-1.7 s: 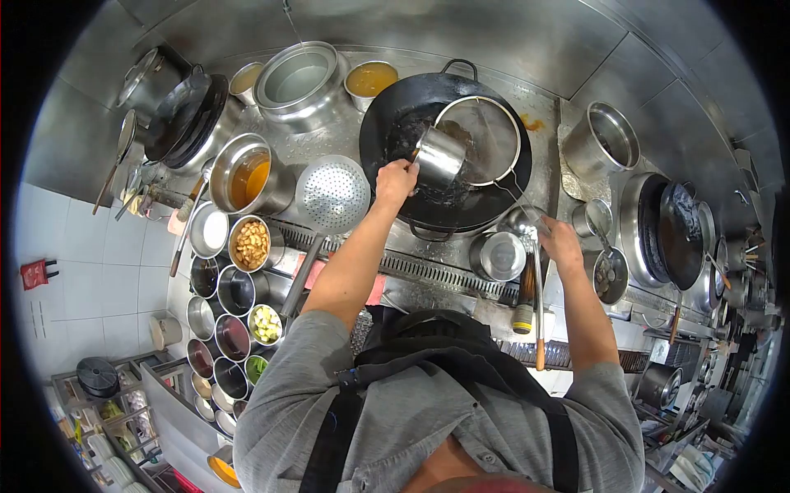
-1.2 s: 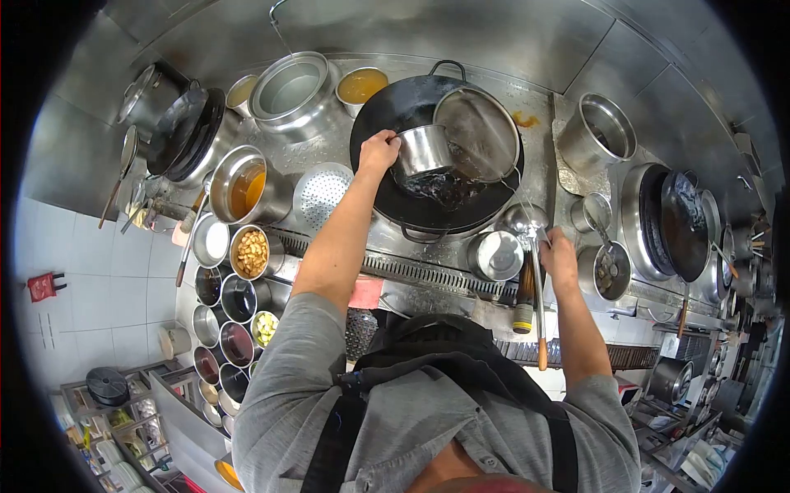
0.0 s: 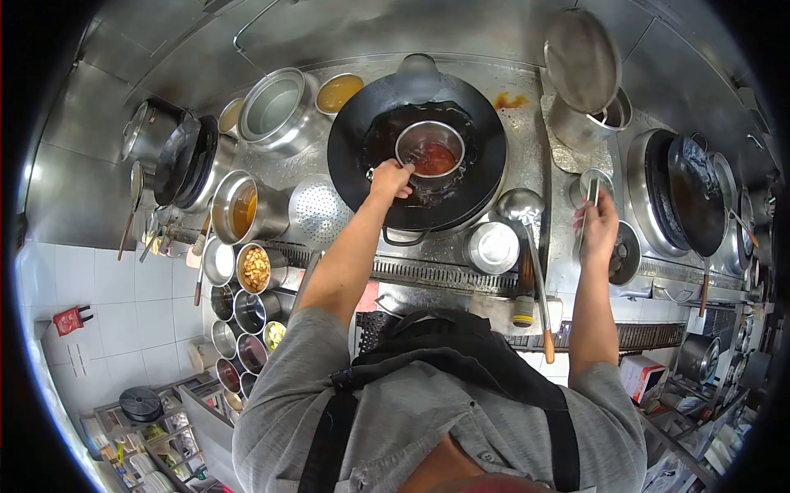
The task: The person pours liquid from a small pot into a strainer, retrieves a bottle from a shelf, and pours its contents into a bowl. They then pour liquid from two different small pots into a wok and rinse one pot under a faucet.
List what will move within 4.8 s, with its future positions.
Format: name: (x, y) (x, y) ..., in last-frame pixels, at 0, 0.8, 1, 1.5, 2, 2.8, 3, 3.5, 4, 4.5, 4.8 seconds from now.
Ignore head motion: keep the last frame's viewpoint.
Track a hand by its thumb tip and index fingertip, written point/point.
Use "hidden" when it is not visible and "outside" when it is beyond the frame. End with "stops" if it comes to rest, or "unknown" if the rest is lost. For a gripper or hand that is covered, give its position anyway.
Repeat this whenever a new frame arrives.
small steel pot: (430, 150) (412, 145) (421, 144) (446, 137) (439, 147) (435, 138) (435, 137) (430, 146) (427, 140) (414, 140) (417, 138)
wire mesh strainer: (583, 62) (597, 92) stops
left hand: (408, 164)/(405, 170) (419, 139)/(417, 131) (402, 157)/(394, 153) (437, 131)/(438, 114) (428, 131)/(429, 128) (430, 137)/(426, 136) (438, 116)/(437, 113) (452, 120)/(443, 107) (402, 132)/(399, 125) (399, 161)/(394, 149) (411, 167)/(401, 156)
right hand: (586, 199)/(590, 184) (635, 230)/(625, 224) (619, 267)/(610, 261) (554, 282)/(549, 280) (554, 289)/(550, 286) (529, 289)/(527, 286) (530, 282)/(529, 278) (533, 302)/(533, 298) (529, 280)/(527, 277) (524, 302)/(522, 299) (528, 292)/(527, 288)

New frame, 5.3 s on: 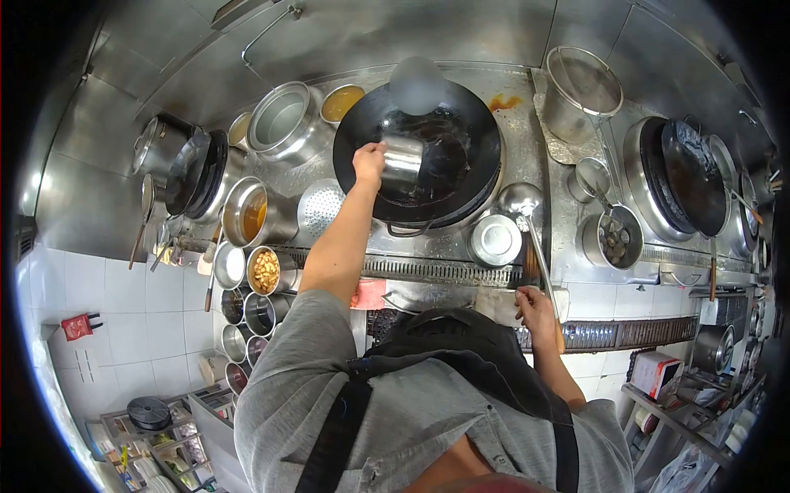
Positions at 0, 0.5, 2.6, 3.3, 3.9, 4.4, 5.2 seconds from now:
small steel pot: (400, 161) (343, 159) (324, 225) (324, 225) (324, 225) (324, 225) hidden
left hand: (385, 138)/(385, 145) (302, 171)/(313, 162) (308, 247)/(310, 246) (327, 341)/(336, 336) (395, 357)/(403, 357) (523, 435)/(520, 434) (631, 425)/(629, 422)
right hand: (519, 292)/(518, 288) (500, 274)/(500, 272) (467, 318)/(471, 313) (359, 295)/(365, 288) (451, 368)/(458, 367) (518, 452)/(517, 453) outside

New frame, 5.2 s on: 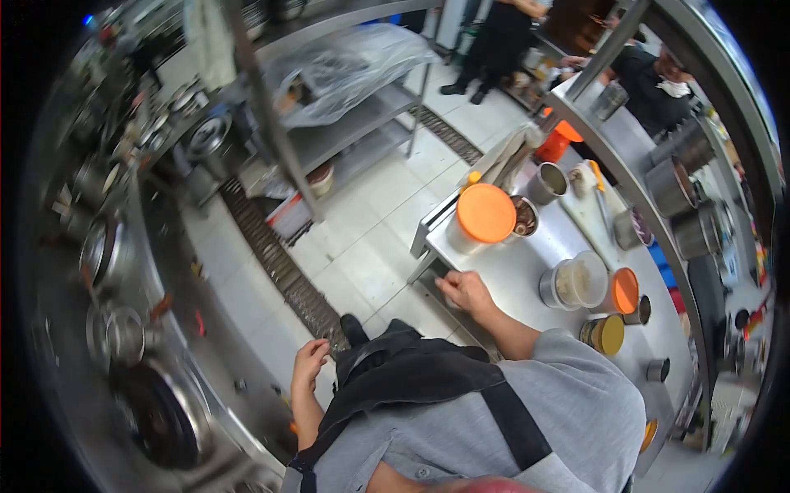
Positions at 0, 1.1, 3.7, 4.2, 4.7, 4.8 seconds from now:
left hand: (327, 343)/(328, 340) (368, 161)/(369, 164) unknown
right hand: (442, 277)/(450, 282) (583, 86)/(598, 80) unknown

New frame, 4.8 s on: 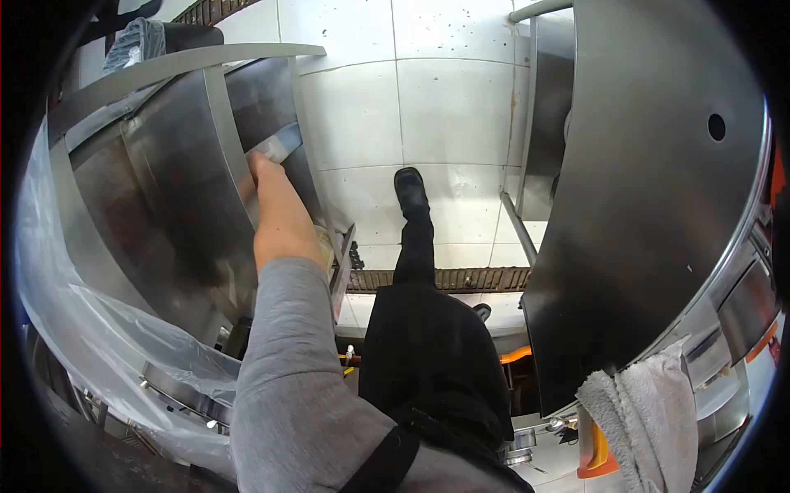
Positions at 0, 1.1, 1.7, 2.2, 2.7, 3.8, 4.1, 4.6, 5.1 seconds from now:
plastic jug of dark sauce: (276, 147) (416, 345) (517, 410) (607, 446) (633, 452) (618, 443) (622, 442) (623, 438) (627, 436)
white bottle cap: hidden (434, 336) (547, 408) (628, 443) (648, 448) (625, 437) (626, 436) (624, 435) hidden
left hand: (254, 145)/(262, 156) (391, 351)/(391, 338) (516, 417)/(518, 411) (605, 451)/(609, 445) (625, 463)/(629, 457) (640, 390)/(640, 386) (638, 401)/(637, 401) (634, 408)/(634, 409) (635, 441)/(632, 441)

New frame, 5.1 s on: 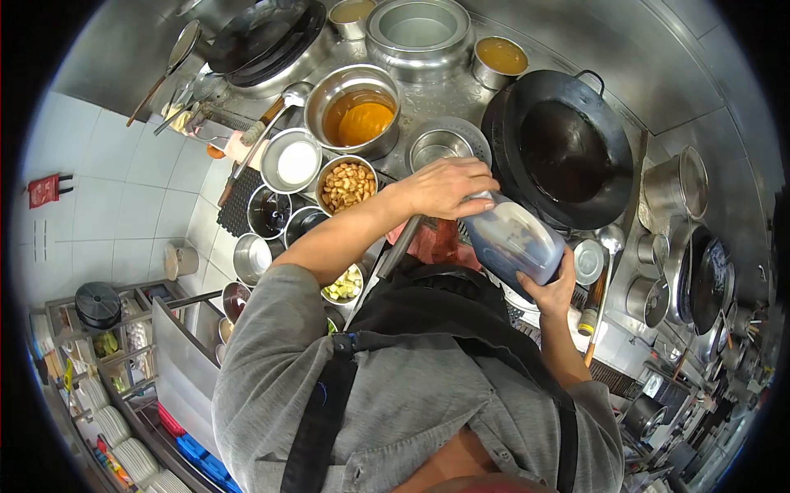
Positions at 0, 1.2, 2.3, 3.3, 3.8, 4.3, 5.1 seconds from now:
plastic jug of dark sauce: (512, 242) (507, 227) (491, 217) (495, 221) (496, 221) (499, 225) (501, 229)
white bottle cap: hidden (482, 175) (415, 196) (419, 200) (420, 203) (422, 207) (423, 210)
left hand: (485, 196)/(491, 178) (482, 179)/(481, 167) (418, 199)/(417, 190) (421, 205)/(421, 195) (423, 207)/(422, 196) (424, 212)/(422, 202) (426, 217)/(424, 205)
right hand: (520, 270)/(553, 238) (513, 252)/(545, 223) (496, 229)/(523, 202) (500, 229)/(526, 201) (501, 230)/(528, 204) (504, 234)/(530, 207) (506, 239)/(533, 212)

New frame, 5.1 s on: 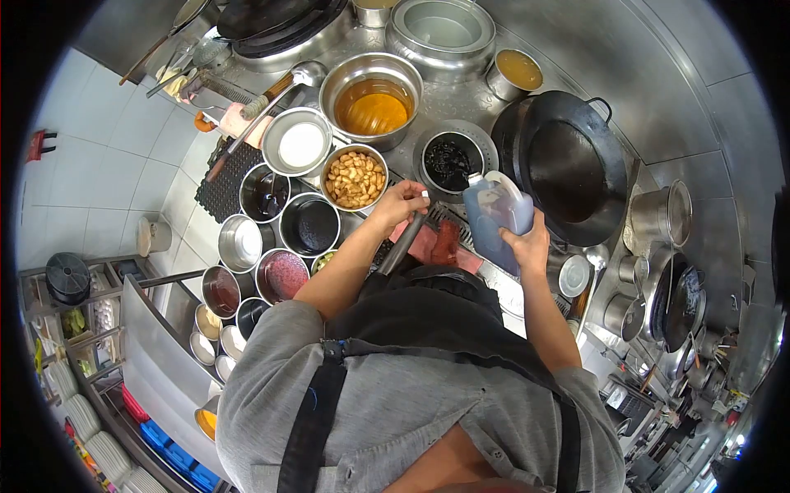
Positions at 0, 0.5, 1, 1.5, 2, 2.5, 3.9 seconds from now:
white bottle cap: (425, 194) (429, 195) (431, 196) (431, 197) (434, 197) (446, 205) (440, 210)
left hand: (427, 200)/(425, 189) (431, 199)/(429, 189) (434, 200)/(432, 191) (433, 202)/(432, 193) (438, 202)/(436, 194) (448, 211)/(444, 203) (441, 215)/(439, 206)

